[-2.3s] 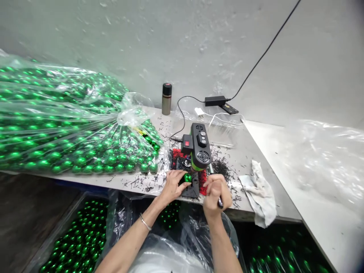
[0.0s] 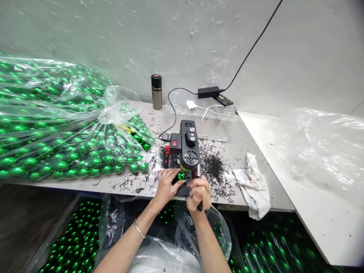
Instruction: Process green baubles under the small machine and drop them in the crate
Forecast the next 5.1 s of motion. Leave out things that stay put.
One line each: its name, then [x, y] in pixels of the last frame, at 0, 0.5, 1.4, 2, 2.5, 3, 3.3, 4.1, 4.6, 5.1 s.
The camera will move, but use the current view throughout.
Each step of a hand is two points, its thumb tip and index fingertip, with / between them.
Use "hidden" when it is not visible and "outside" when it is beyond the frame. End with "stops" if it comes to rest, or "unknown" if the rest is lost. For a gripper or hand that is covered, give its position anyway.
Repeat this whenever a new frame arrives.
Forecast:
drill press lever with black grip: [200, 202] [199, 200] [209, 198] [207, 200] [207, 201] [207, 201] [207, 201] [208, 202] [200, 203] [200, 203]
shiny green bauble: hidden hidden hidden [157, 166] [179, 177] stops
left hand: [183, 178]/[182, 171] [182, 178]/[182, 171] [150, 152]/[154, 150] [157, 163]/[157, 157] [180, 178]/[179, 170] [179, 176]/[179, 169] [180, 179]/[180, 172] stops
right hand: [198, 191]/[189, 196] [196, 191]/[189, 195] [204, 179]/[196, 191] [203, 181]/[195, 194] [202, 182]/[194, 195] [202, 183]/[194, 195] [202, 183]/[194, 195] [202, 183]/[194, 195] [198, 190]/[191, 196] [199, 192]/[190, 196]

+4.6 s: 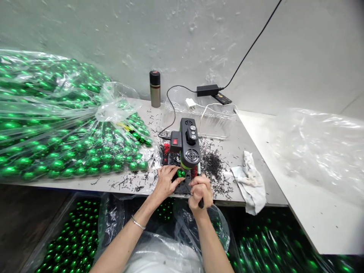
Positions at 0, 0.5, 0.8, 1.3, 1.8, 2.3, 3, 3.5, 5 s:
drill press lever with black grip: [201, 200] [200, 200] [200, 199] [215, 191] [207, 197] [205, 198] [207, 198] [206, 200] [203, 200]
shiny green bauble: hidden hidden hidden hidden hidden [148, 144] [178, 175] stops
left hand: [182, 176]/[181, 169] [182, 177]/[181, 169] [182, 176]/[181, 169] [181, 183]/[180, 174] [150, 148]/[151, 147] [154, 143]/[154, 139] [179, 175]/[178, 167] stops
right hand: [199, 187]/[191, 193] [199, 189]/[190, 193] [198, 189]/[190, 192] [207, 176]/[200, 189] [202, 181]/[196, 192] [202, 181]/[194, 192] [202, 181]/[194, 191] [201, 183]/[194, 193] [202, 185]/[194, 192]

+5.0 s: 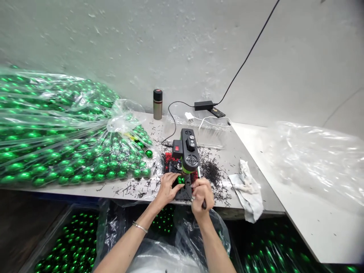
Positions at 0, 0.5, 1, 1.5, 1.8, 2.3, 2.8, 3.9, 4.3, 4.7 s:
drill press lever with black grip: [203, 201] [209, 196] [208, 198] [208, 198] [207, 198] [207, 199] [206, 200] [210, 198] [206, 200] [205, 200]
shiny green bauble: [181, 180] [163, 225] hidden hidden hidden hidden hidden hidden hidden hidden
shiny green bauble: [149, 154] [149, 153] [156, 159] [164, 176] [166, 179] [178, 179] [182, 180] [178, 200] hidden hidden
left hand: [182, 182]/[182, 174] [156, 163]/[157, 156] [161, 161]/[157, 155] [164, 169]/[166, 170] [168, 175]/[165, 172] [178, 182]/[178, 174] [183, 185]/[182, 176] [180, 207]/[179, 190] [145, 151]/[148, 147] [152, 150]/[151, 146]

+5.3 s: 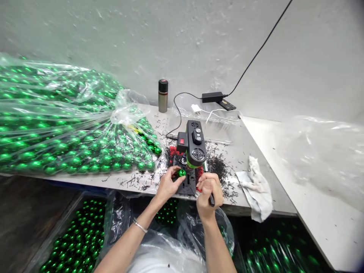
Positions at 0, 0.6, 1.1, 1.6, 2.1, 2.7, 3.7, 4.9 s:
drill press lever with black grip: [211, 198] [205, 199] [203, 197] [205, 199] [206, 198] [207, 198] [209, 198] [210, 199]
left hand: [183, 176]/[180, 169] [187, 179]/[186, 170] [173, 176]/[180, 173] [125, 167]/[121, 153] [181, 149]/[187, 141] [171, 163]/[166, 148] [182, 182]/[180, 174] [169, 148]/[172, 140]
right hand: [206, 182]/[198, 191] [203, 187]/[195, 192] [200, 189]/[193, 192] [204, 186]/[197, 193] [205, 185]/[197, 194] [207, 184]/[198, 194] stops

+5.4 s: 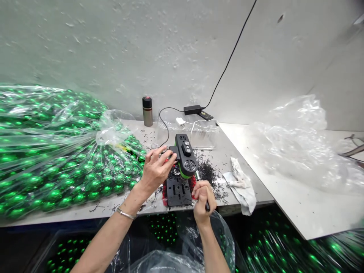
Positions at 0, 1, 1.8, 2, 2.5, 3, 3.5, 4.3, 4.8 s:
drill press lever with black grip: [206, 203] [206, 203] [215, 192] [215, 192] [214, 196] [202, 206] [197, 205] [209, 200] [209, 200]
shiny green bauble: hidden [153, 165] [170, 186] [176, 185] [180, 187] [179, 186] [180, 185] hidden hidden
left hand: [174, 159]/[178, 156] [157, 166]/[155, 161] [174, 186]/[171, 182] [178, 187]/[175, 180] [182, 189]/[180, 181] [182, 189]/[180, 182] [182, 188]/[181, 181] [149, 163]/[148, 167] [167, 180]/[167, 172]
right hand: [202, 189]/[195, 199] [201, 189]/[195, 199] [207, 174]/[202, 189] [207, 175]/[202, 190] [206, 180]/[200, 192] [199, 196]/[192, 201] [196, 196]/[191, 202] [203, 183]/[197, 194] [203, 185]/[197, 196]

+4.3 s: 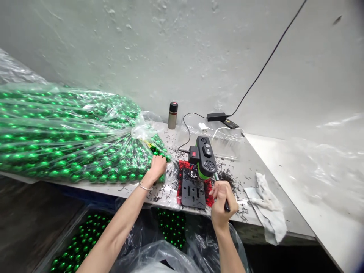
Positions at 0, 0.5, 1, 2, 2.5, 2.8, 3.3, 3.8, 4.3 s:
drill press lever with black grip: [226, 204] [225, 205] [224, 206] [211, 208] [225, 207] [224, 207] [224, 208] [224, 208] [216, 209]
shiny green bauble: hidden [182, 180] [192, 189] [195, 188] [186, 207] hidden hidden hidden hidden
shiny green bauble: hidden hidden hidden hidden hidden [170, 157] [172, 169] [193, 188] [195, 188]
left hand: [168, 160]/[168, 164] [183, 178]/[185, 172] [195, 192]/[194, 184] [198, 191]/[195, 184] [186, 203]/[182, 181] [171, 159]/[172, 158] [176, 170]/[176, 165] [195, 191]/[195, 183] [196, 191]/[195, 183]
right hand: [221, 186]/[213, 196] [220, 189]/[213, 198] [219, 189]/[212, 200] [211, 200]/[204, 204] [221, 189]/[214, 200] [220, 189]/[213, 201] [220, 191]/[212, 201] [220, 191]/[212, 201] [216, 198]/[207, 203]

